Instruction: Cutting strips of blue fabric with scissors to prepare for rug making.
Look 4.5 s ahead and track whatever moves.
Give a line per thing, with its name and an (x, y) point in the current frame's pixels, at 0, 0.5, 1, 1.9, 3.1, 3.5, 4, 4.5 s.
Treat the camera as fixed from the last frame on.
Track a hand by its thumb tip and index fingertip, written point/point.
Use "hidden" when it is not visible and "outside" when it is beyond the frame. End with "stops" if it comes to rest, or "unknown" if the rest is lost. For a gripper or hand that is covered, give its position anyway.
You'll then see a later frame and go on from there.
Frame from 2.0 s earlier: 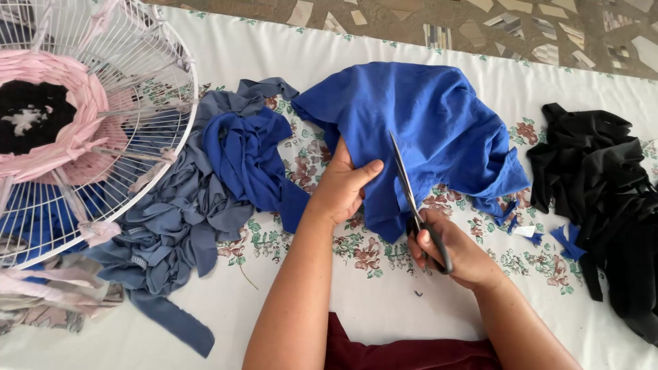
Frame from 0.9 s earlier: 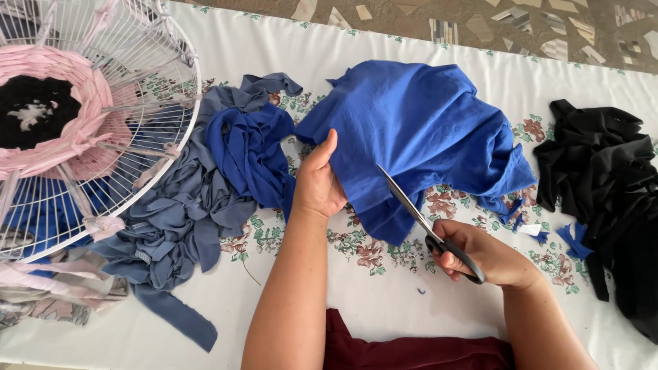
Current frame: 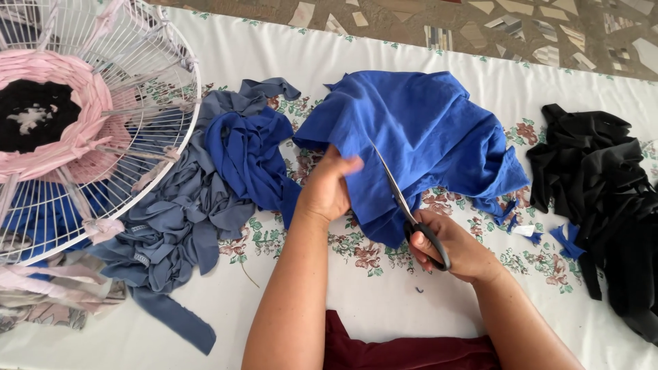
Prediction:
black-handled scissors: (408, 215) (409, 198) (411, 207) (410, 204) (416, 214) (408, 214) (410, 212) (409, 208)
left hand: (362, 167)/(356, 129) (394, 189)/(385, 148) (311, 125)/(344, 113) (385, 179)/(363, 127) (335, 140)/(354, 132) (364, 190)/(358, 148) (369, 195)/(365, 148) (367, 182)/(364, 149)
right hand: (414, 234)/(416, 242) (429, 217)/(405, 220) (422, 229)/(414, 235) (424, 221)/(410, 228) (440, 235)/(413, 238) (426, 235)/(414, 239) (425, 232)/(414, 236) (421, 228)/(416, 236)

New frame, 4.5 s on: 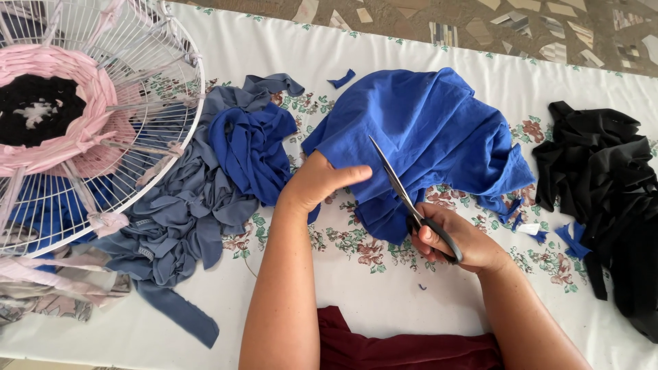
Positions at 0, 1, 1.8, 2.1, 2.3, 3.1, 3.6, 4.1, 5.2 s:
black-handled scissors: (411, 208) (410, 212) (419, 212) (426, 201) (437, 204) (403, 222) (412, 216) (432, 192) (397, 209)
large royal blue fabric piece: (417, 138) (418, 138) (422, 140) (422, 141) (422, 142) (401, 125) (392, 129) (399, 129) (401, 129)
left hand: (369, 181)/(366, 148) (385, 201)/(380, 155) (388, 213)/(385, 166) (401, 199)/(386, 172) (413, 218)/(383, 183) (345, 145)/(343, 106) (334, 137)/(338, 139) (319, 132)/(339, 130) (356, 198)/(353, 152)
right hand: (422, 229)/(418, 236) (428, 234)/(413, 239) (445, 236)/(419, 238) (440, 228)/(425, 229) (443, 235)/(429, 228) (403, 252)/(413, 245) (422, 229)/(406, 240) (452, 198)/(420, 224) (413, 221)/(399, 234)

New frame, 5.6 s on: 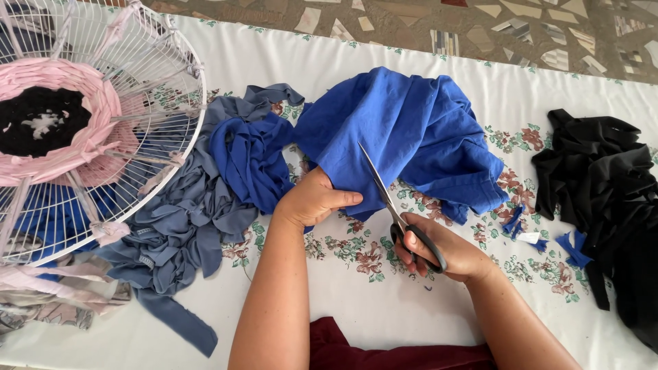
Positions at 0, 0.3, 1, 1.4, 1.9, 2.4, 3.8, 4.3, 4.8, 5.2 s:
left hand: (357, 204)/(356, 163) (356, 204)/(355, 165) (358, 186)/(349, 153) (345, 154)/(337, 137) (370, 185)/(355, 146) (350, 134)/(344, 135) (373, 187)/(371, 156) (370, 188)/(367, 152) (371, 192)/(366, 155) (360, 165)/(353, 142)
right hand: (407, 231)/(401, 244) (400, 235)/(405, 246) (409, 228)/(403, 237) (408, 237)/(415, 248) (418, 241)/(416, 251) (414, 236)/(416, 249) (421, 233)/(409, 243) (420, 225)/(402, 234) (408, 228)/(410, 237) (410, 230)/(410, 240)

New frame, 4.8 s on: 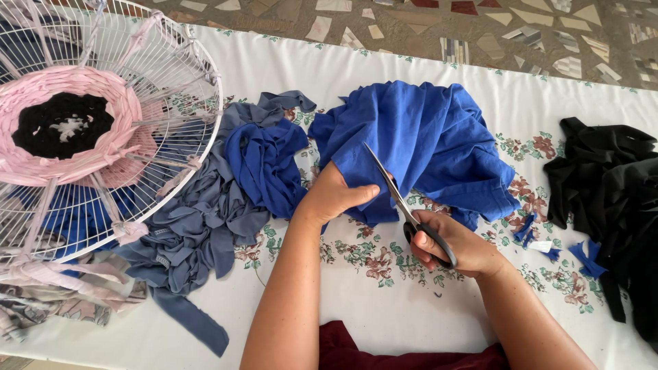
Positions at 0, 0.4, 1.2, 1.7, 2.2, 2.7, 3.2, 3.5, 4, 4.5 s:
left hand: (379, 197)/(375, 160) (369, 170)/(362, 148) (324, 136)/(346, 125) (384, 193)/(376, 156) (337, 149)/(339, 159) (386, 187)/(380, 158) (373, 178)/(366, 153) (379, 180)/(376, 157) (386, 200)/(385, 165) (385, 205)/(385, 171)
right hand: (416, 233)/(418, 243) (418, 235)/(418, 246) (415, 241)/(416, 249) (430, 233)/(411, 238) (421, 235)/(422, 243) (428, 228)/(411, 234) (423, 228)/(415, 237) (420, 233)/(419, 241) (434, 239)/(411, 242) (428, 236)/(424, 243)

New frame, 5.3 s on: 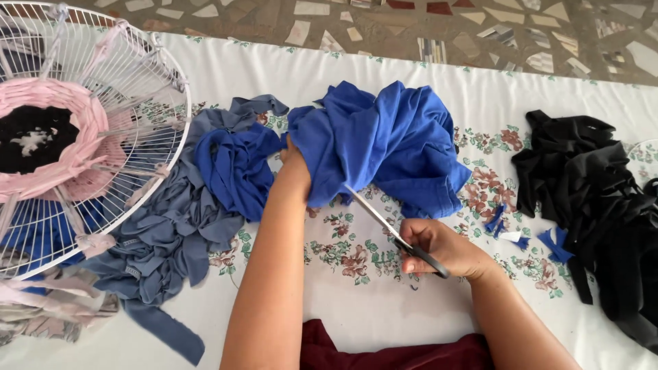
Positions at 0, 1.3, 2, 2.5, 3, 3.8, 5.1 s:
black-handled scissors: (396, 235) (486, 158) (445, 166) (588, 173) (599, 171) (556, 135) (429, 185)
large royal blue fabric piece: (380, 142) (389, 172) (395, 167) (433, 175) (445, 186) (429, 179) (440, 167)
left hand: (394, 210)/(392, 159) (418, 220)/(412, 211) (416, 228)/(405, 215) (358, 168)/(385, 164) (437, 246)/(393, 233) (354, 152)/(340, 185) (411, 192)/(406, 204)
right hand: (403, 271)/(409, 254) (446, 184)/(456, 176) (422, 186)/(444, 178) (535, 171)/(550, 166) (543, 169)/(555, 167) (511, 145)/(561, 150) (405, 205)/(434, 195)

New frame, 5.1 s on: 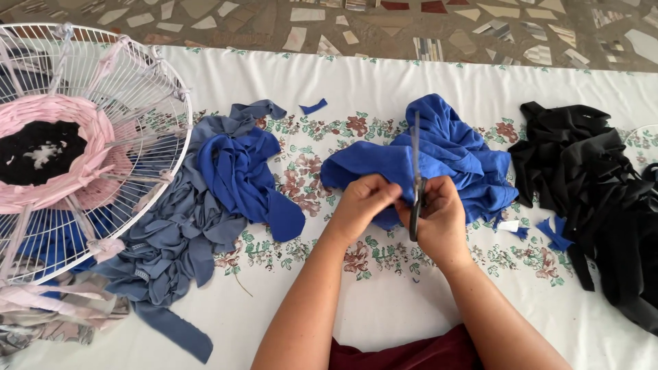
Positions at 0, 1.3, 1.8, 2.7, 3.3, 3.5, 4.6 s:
black-handled scissors: (417, 183) (405, 234) (403, 229) (389, 215) (388, 215) (388, 213) (398, 214)
large royal blue fabric piece: (427, 164) (406, 167) (406, 169) (413, 166) (413, 165) (413, 165) (424, 169)
left hand: (398, 190)/(395, 202) (308, 141)/(333, 138) (303, 143)/(330, 141) (363, 176)/(355, 147) (363, 176)/(358, 150) (364, 177)/(359, 147) (349, 179)/(360, 170)
right hand: (395, 203)/(423, 193) (416, 254)/(408, 260) (415, 242)/(411, 257) (394, 225)/(385, 241) (393, 229)/(383, 242) (391, 228)/(386, 244) (398, 230)/(392, 239)

